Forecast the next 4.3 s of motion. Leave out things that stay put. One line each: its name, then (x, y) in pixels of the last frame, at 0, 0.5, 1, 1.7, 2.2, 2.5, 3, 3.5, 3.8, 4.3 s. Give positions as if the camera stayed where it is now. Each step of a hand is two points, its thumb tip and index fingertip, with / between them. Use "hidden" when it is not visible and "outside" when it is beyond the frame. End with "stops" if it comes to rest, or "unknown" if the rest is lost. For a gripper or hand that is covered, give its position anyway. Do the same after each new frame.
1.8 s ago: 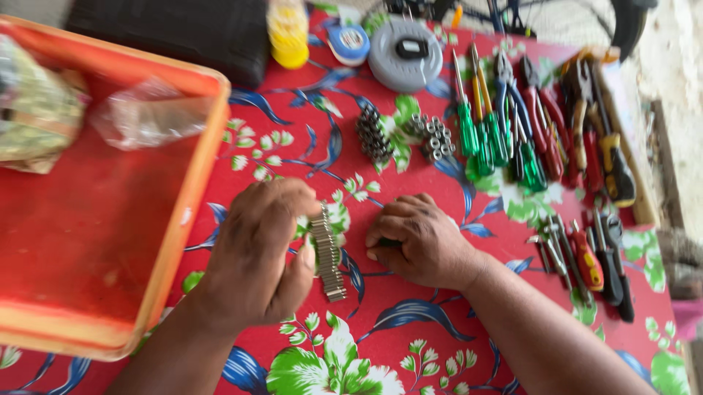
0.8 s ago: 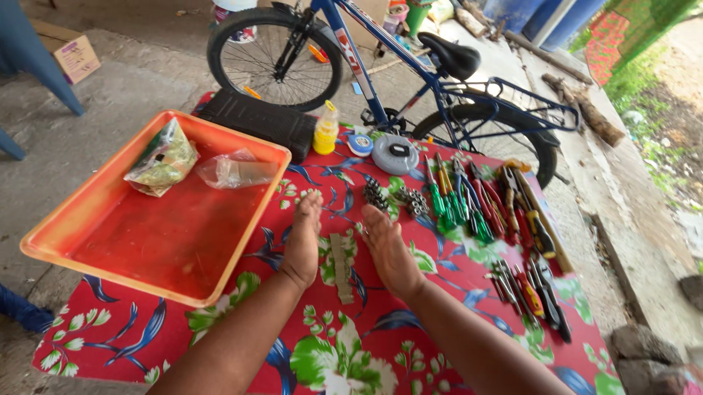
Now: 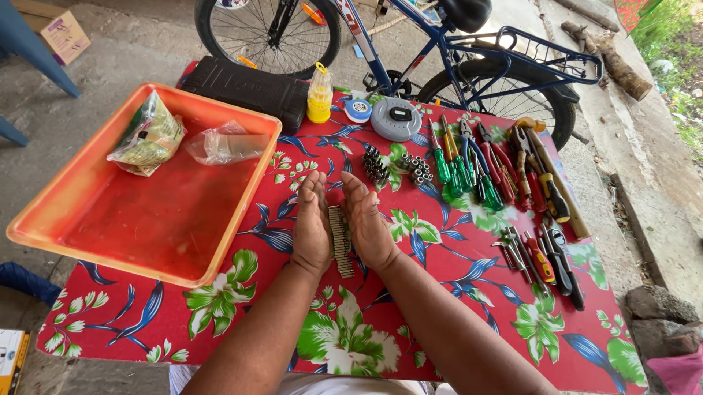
left hand: (305, 192)/(317, 171) (322, 191)/(331, 170) (301, 190)/(316, 172) (314, 193)/(329, 175) (316, 193)/(330, 175) (300, 194)/(315, 175) (308, 187)/(314, 167) stops

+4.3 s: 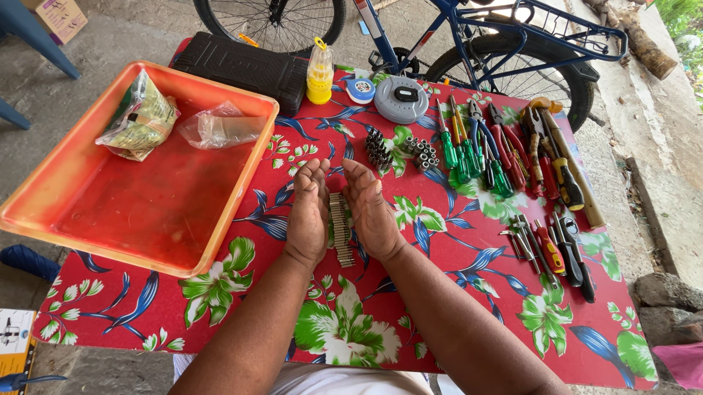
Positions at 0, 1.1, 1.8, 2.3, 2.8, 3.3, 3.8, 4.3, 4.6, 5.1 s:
left hand: (309, 180)/(318, 157) (303, 201)/(314, 179) (309, 195)/(318, 172) (314, 199)/(320, 173) (302, 211)/(318, 189) (325, 225)/(327, 189) (330, 231)/(334, 192) (318, 242)/(327, 208) (315, 239)/(333, 210) (325, 248)/(336, 210)
right hand: (382, 180)/(344, 162) (403, 195)/(364, 175) (385, 197)/(353, 171) (385, 201)/(351, 170) (397, 218)/(360, 184) (386, 227)/(353, 190) (380, 230)/(347, 191) (397, 230)/(361, 203) (401, 246)/(356, 209) (395, 248)/(353, 211)

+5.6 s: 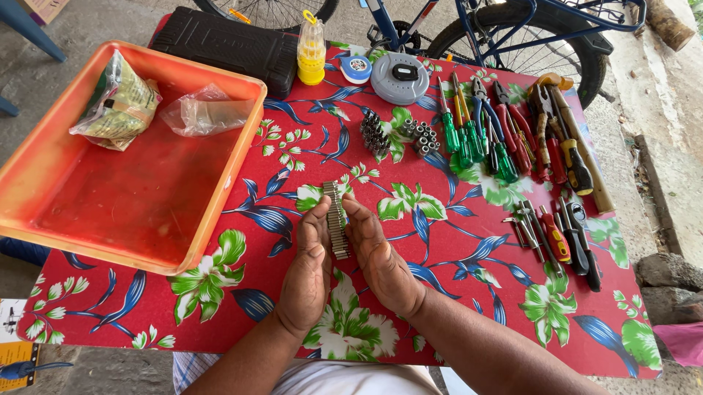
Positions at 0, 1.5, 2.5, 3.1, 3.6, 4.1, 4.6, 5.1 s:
left hand: (316, 242)/(328, 200) (313, 264)/(323, 215) (307, 266)/(314, 217) (287, 127)/(300, 109) (297, 138)/(320, 127) (320, 156)/(321, 150) (316, 194)/(311, 194) (320, 197)/(311, 197)
right hand: (389, 241)/(344, 201) (402, 255)/(353, 211) (425, 256)/(373, 207) (476, 194)/(425, 174) (456, 193)/(406, 181) (445, 198)/(392, 189) stops

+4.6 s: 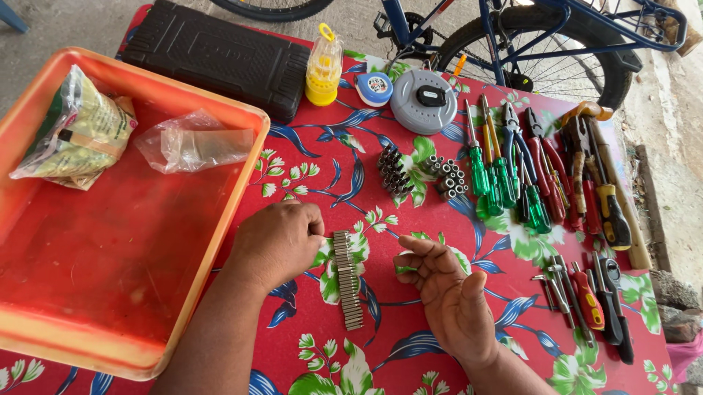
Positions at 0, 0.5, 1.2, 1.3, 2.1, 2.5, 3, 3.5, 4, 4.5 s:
right hand: (486, 272)/(414, 244) (485, 274)/(412, 244) (482, 276)/(410, 246) (483, 277)/(410, 246) (368, 246)/(355, 236) (375, 249)/(354, 237) (375, 251)/(353, 237) (373, 251)/(353, 237) stops

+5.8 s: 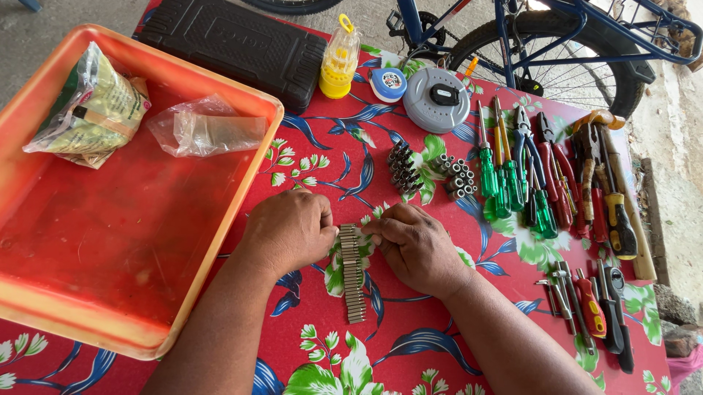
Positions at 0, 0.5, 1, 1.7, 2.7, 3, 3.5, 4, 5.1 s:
left hand: (329, 230)/(321, 231) (329, 233)/(321, 234) (332, 232)/(322, 230) (339, 231)/(321, 228) (332, 226)/(319, 227) (322, 227)/(318, 229) (321, 237)/(317, 235) (317, 240)/(312, 240) (360, 342)/(343, 335)
right hand: (378, 240)/(367, 228) (379, 241)/(366, 228) (377, 241)/(365, 229) (378, 240)/(366, 230) (368, 252)/(347, 235) (375, 250)/(353, 233) (374, 250)/(351, 227) (374, 233)/(367, 216) (382, 241)/(377, 221)

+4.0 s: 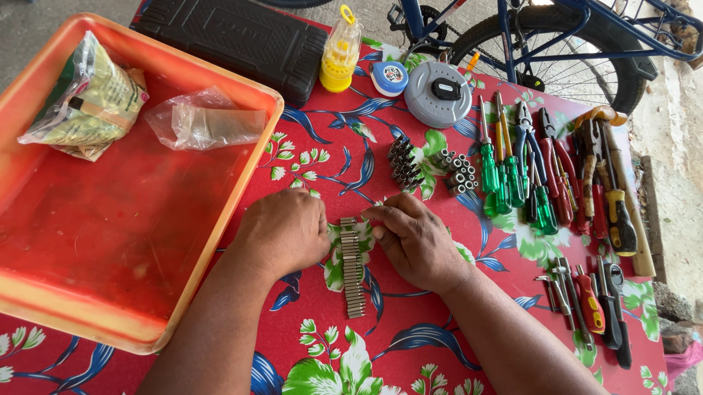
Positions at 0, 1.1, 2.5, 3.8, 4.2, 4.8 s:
left hand: (317, 235)/(312, 235) (360, 337)/(343, 330) (365, 329)/(348, 333) (328, 346)/(344, 316) (310, 339)/(318, 314) (310, 271)/(320, 235)

